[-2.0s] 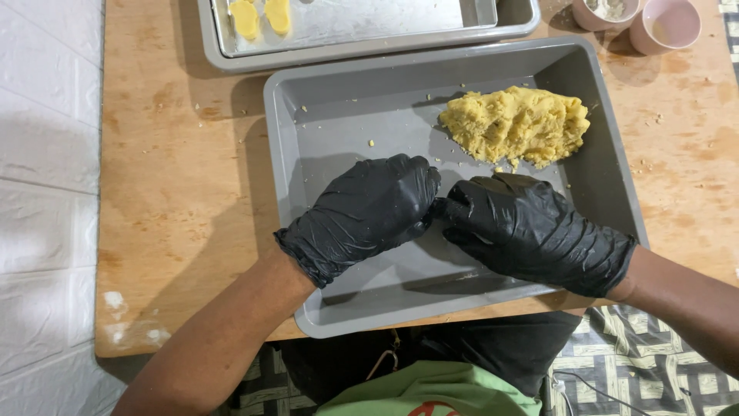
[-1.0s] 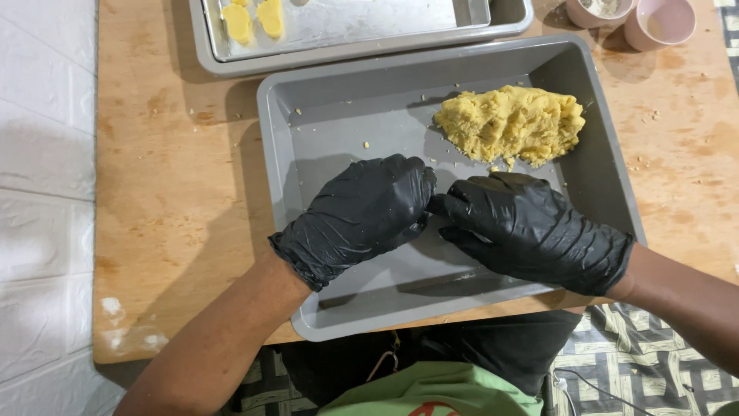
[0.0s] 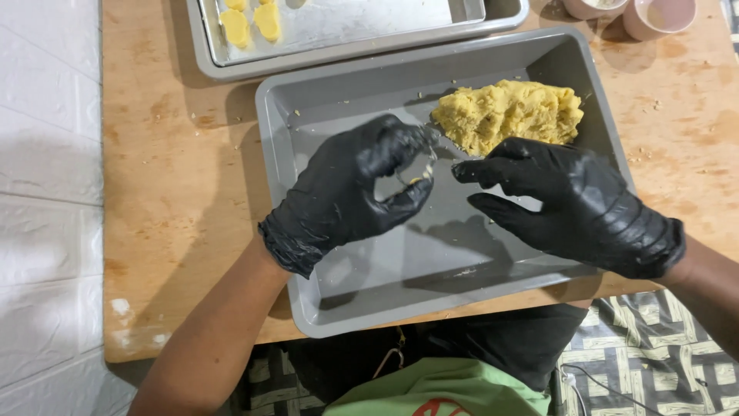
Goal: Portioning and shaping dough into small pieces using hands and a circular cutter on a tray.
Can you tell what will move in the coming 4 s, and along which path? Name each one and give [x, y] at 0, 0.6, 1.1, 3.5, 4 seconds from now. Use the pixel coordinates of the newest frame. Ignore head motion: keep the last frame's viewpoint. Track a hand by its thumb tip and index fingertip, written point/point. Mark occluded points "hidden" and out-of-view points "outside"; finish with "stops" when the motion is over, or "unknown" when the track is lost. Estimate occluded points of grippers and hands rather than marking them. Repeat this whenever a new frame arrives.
small metal cookie cutter: [416, 163] [400, 137] [405, 137] hidden [406, 189]
left hand: [424, 181]/[424, 142] [409, 148]/[407, 102] [411, 152]/[411, 103] [398, 181]/[399, 142] [410, 203]/[418, 159]
right hand: [473, 201]/[457, 170] [410, 190]/[387, 169] [417, 204]/[396, 179] unknown

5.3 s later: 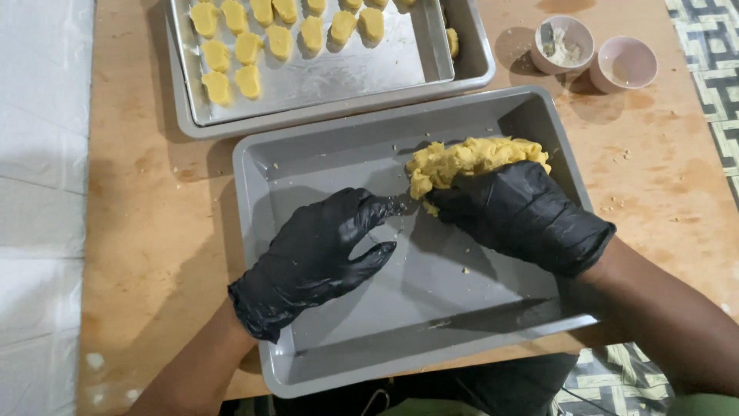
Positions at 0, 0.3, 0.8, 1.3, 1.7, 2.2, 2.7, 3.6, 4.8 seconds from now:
small metal cookie cutter: [398, 215] [383, 221] [387, 224] [386, 237] [387, 241] [383, 242] [383, 243] [390, 267] [388, 264]
small yellow dough portion: hidden hidden [429, 217] [431, 209] [429, 244] [421, 213] [426, 216] [437, 246] [461, 232]
left hand: [393, 251]/[393, 205] [386, 239]/[388, 194] [391, 243]/[386, 198] [386, 256]/[381, 206] [391, 265]/[386, 214] [387, 259]/[381, 219] [385, 257]/[388, 222] [394, 282]/[401, 256] [389, 285]/[391, 255]
right hand: [428, 214]/[423, 190] [436, 221]/[426, 188] [418, 226]/[404, 189] [426, 225]/[415, 194] [425, 255]/[409, 226] [420, 229]/[400, 189] [425, 233]/[405, 202] [445, 259]/[424, 237] [470, 242]/[459, 228]

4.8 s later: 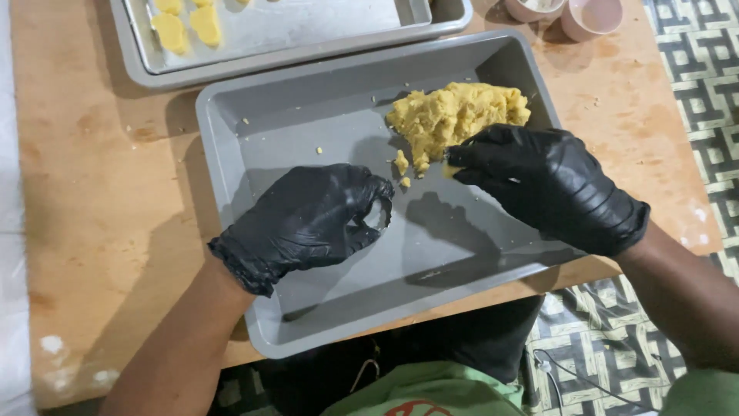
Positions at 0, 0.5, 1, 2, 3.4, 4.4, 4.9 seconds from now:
small yellow dough portion: [451, 170] [375, 225] [375, 214] stops
left hand: [380, 234]/[380, 203] [385, 230]/[373, 196] [388, 229]/[378, 184] [375, 224]/[381, 191] [373, 216]/[385, 198] [381, 214]/[392, 189] [385, 225]/[384, 188]
right hand: [461, 180]/[450, 166] [384, 226]/[379, 215] [393, 221]/[377, 212] [397, 196]/[402, 195] [411, 216]/[414, 209] [410, 238]/[392, 206] [386, 229]/[386, 215]

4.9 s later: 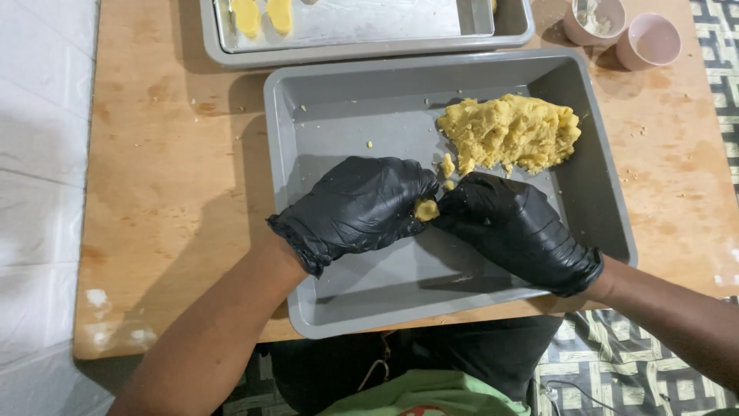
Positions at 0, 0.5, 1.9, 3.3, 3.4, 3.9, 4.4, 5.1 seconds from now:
left hand: [431, 221]/[434, 185] [438, 223]/[437, 172] [424, 218]/[416, 177] [426, 213]/[426, 182] [425, 210]/[428, 180] [423, 205]/[432, 168] [430, 207]/[422, 175] [422, 218]/[415, 173]
right hand: [433, 224]/[435, 211] [421, 210]/[426, 196] [447, 221]/[432, 177] [447, 218]/[440, 194] [443, 214]/[440, 179] [445, 216]/[424, 199] [438, 230]/[428, 201] [446, 229]/[440, 198]

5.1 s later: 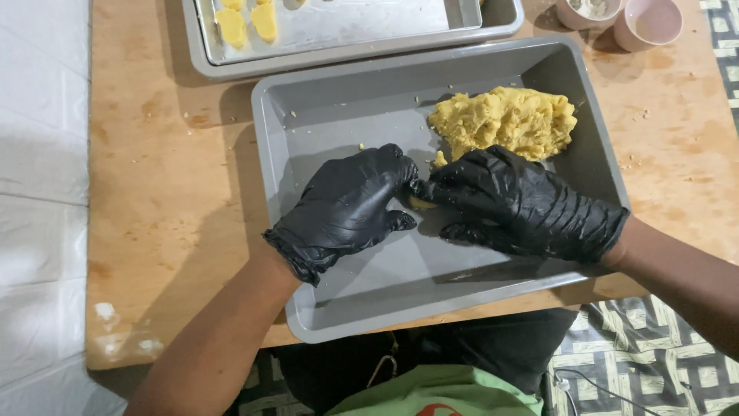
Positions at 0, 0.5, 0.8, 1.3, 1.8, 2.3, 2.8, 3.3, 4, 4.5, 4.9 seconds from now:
left hand: [416, 220]/[406, 176] [418, 220]/[409, 170] [425, 220]/[417, 179] [419, 201]/[409, 191] [421, 205]/[416, 181] [423, 202]/[421, 170] [422, 197]/[422, 184] [417, 195]/[412, 179] [432, 201]/[405, 196] [424, 205]/[419, 171] [424, 204]/[417, 175]
right hand: [438, 232]/[430, 201] [431, 235]/[424, 188] [454, 221]/[444, 191] [470, 189]/[448, 156] [473, 187]/[462, 170] [450, 196]/[439, 182] [456, 210]/[431, 180] [458, 207]/[431, 174] [461, 209]/[428, 181] [453, 210]/[445, 194] [447, 209]/[442, 187]

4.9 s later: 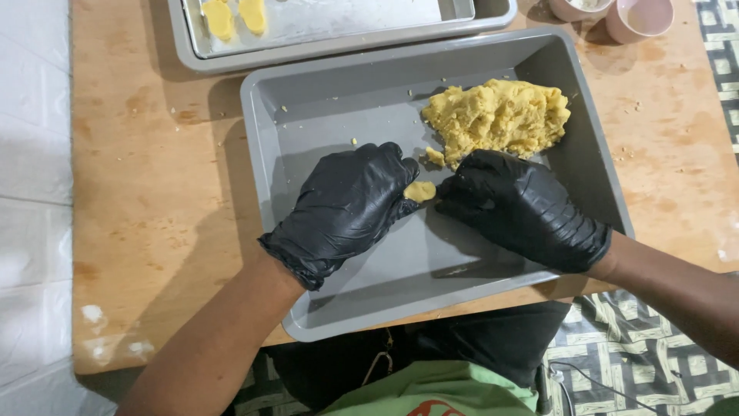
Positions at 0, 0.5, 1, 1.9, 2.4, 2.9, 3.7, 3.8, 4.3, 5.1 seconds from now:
left hand: [419, 199]/[411, 169] [415, 201]/[411, 168] [416, 198]/[408, 165] [417, 195]/[409, 170] [402, 188]/[405, 169] [419, 192]/[404, 181] [405, 189]/[406, 178] [408, 193]/[409, 174] [392, 190]/[408, 163] [402, 203]/[400, 173]
right hand: [442, 204]/[436, 182] [435, 194]/[426, 181] [451, 202]/[433, 193] [466, 171]/[440, 137] [461, 194]/[429, 144] [462, 199]/[438, 156] [438, 211]/[420, 185] [443, 214]/[419, 184] [440, 237]/[418, 175] [430, 218]/[402, 170]

